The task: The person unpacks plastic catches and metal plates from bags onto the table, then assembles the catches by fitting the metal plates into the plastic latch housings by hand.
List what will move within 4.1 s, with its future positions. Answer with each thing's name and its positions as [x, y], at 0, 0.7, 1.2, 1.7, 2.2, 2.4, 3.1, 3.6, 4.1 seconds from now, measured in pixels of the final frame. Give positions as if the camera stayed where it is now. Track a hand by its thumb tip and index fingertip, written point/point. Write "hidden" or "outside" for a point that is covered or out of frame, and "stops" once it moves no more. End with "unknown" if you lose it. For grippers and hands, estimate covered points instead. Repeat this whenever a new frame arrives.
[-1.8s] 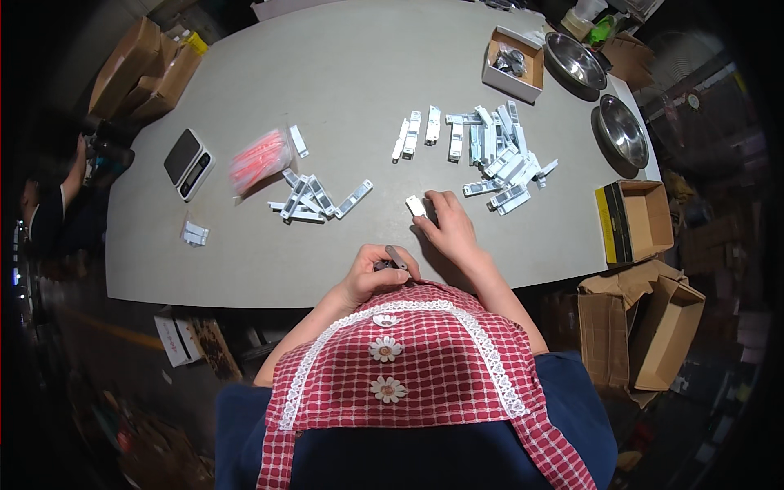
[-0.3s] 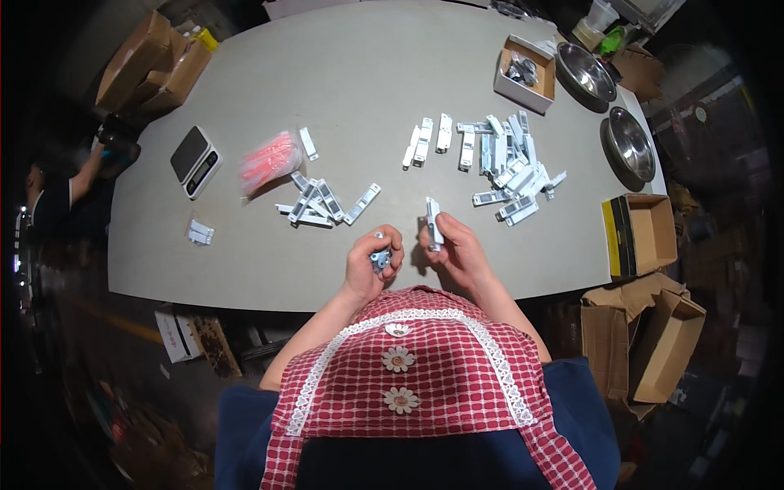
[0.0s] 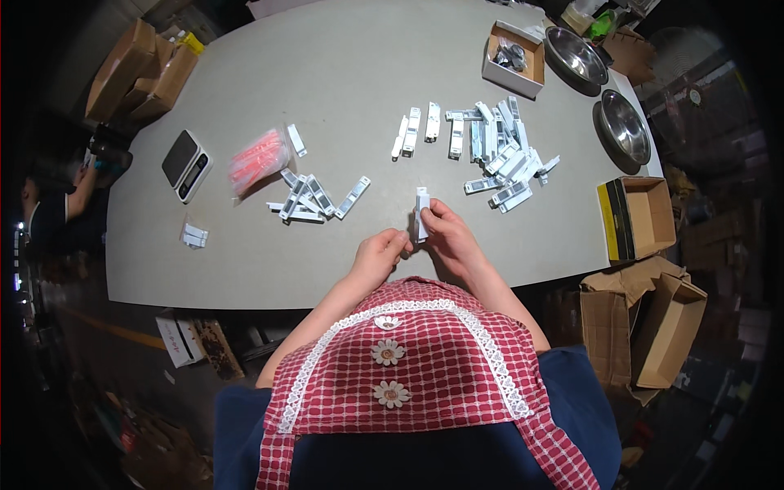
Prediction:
white plastic latch housing: [421, 214] [377, 194] [318, 144] stops
white plastic latch housing: [399, 137] [399, 137] [397, 173] [404, 218] [421, 226] [424, 230] [414, 236] [411, 240] [409, 227]
white plastic latch housing: [412, 131] [412, 131] [406, 149] [413, 196] [437, 182] stops
bunch of small metal plates: [384, 248] [403, 247] [389, 268] [398, 260] [407, 252] hidden hidden hidden [390, 237]
left hand: [405, 236]/[406, 247] [407, 254]/[402, 271] [397, 252]/[408, 254] [415, 237]/[393, 241] [422, 253]/[413, 248] [423, 259]/[420, 263] [398, 225]/[401, 243] [404, 232]/[400, 244] [391, 232]/[395, 248]
right hand: [426, 208]/[419, 208] [389, 196]/[384, 188] [404, 194]/[403, 164] [428, 238]/[414, 206] [417, 222]/[414, 224] [422, 217]/[416, 226] [413, 227]/[404, 226] [410, 227]/[400, 224] [414, 213]/[403, 220]

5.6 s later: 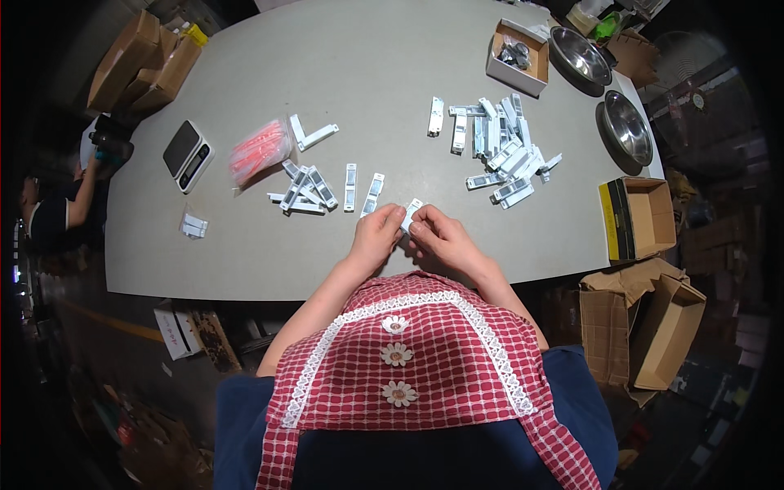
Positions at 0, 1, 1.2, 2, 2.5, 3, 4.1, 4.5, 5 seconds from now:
white plastic latch housing: hidden [433, 212] [431, 211] [435, 215] [340, 128] stops
white plastic latch housing: [412, 216] [408, 218] [408, 218] [408, 218] [404, 229] [430, 215] [416, 234] [404, 243] [368, 164]
bunch of small metal plates: hidden [376, 241] [385, 248] [412, 246] [366, 249] hidden [374, 250] [382, 253] [358, 246]
left hand: [402, 210]/[405, 226] [382, 209]/[388, 225] [395, 219]/[397, 233] [413, 247]/[416, 263] [369, 227]/[379, 260] [395, 233]/[400, 238] [386, 231]/[397, 237] [394, 225]/[400, 241] [360, 222]/[375, 228]
right hand: [412, 226]/[413, 227] [444, 193]/[422, 201] [442, 194]/[420, 200] [433, 202]/[424, 209] [418, 223]/[410, 207] [424, 211]/[432, 218] [412, 245]/[407, 228] [407, 258]/[397, 226] [392, 191]/[393, 161]

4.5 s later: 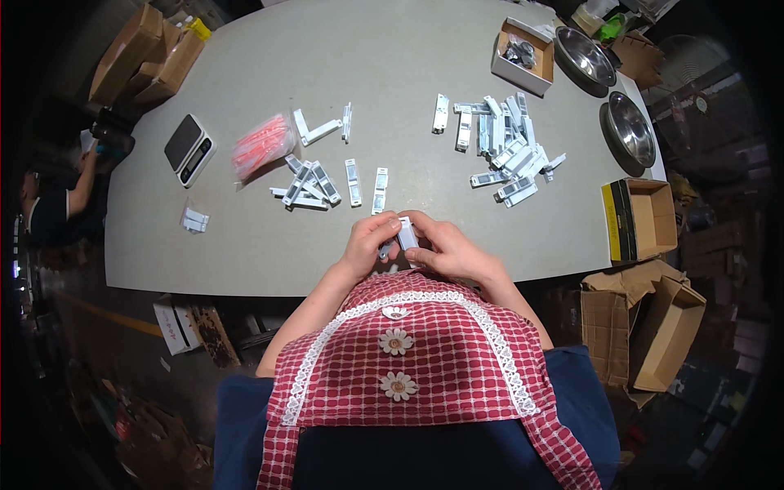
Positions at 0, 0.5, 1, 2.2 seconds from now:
white plastic latch housing: [408, 239] [373, 159] [352, 120] [352, 120]
bunch of small metal plates: [386, 249] [361, 241] [382, 251] [390, 246]
white plastic latch housing: [464, 130] [464, 130] [453, 146] [402, 198]
white plastic latch housing: [489, 178] [489, 178] hidden [411, 220]
left hand: [398, 221]/[403, 237] [364, 217]/[379, 224] [399, 234]/[411, 229] [401, 216]/[410, 232]
right hand: [410, 254]/[401, 222] [397, 187]/[398, 157] [458, 163]/[470, 153] [410, 226]/[417, 231]

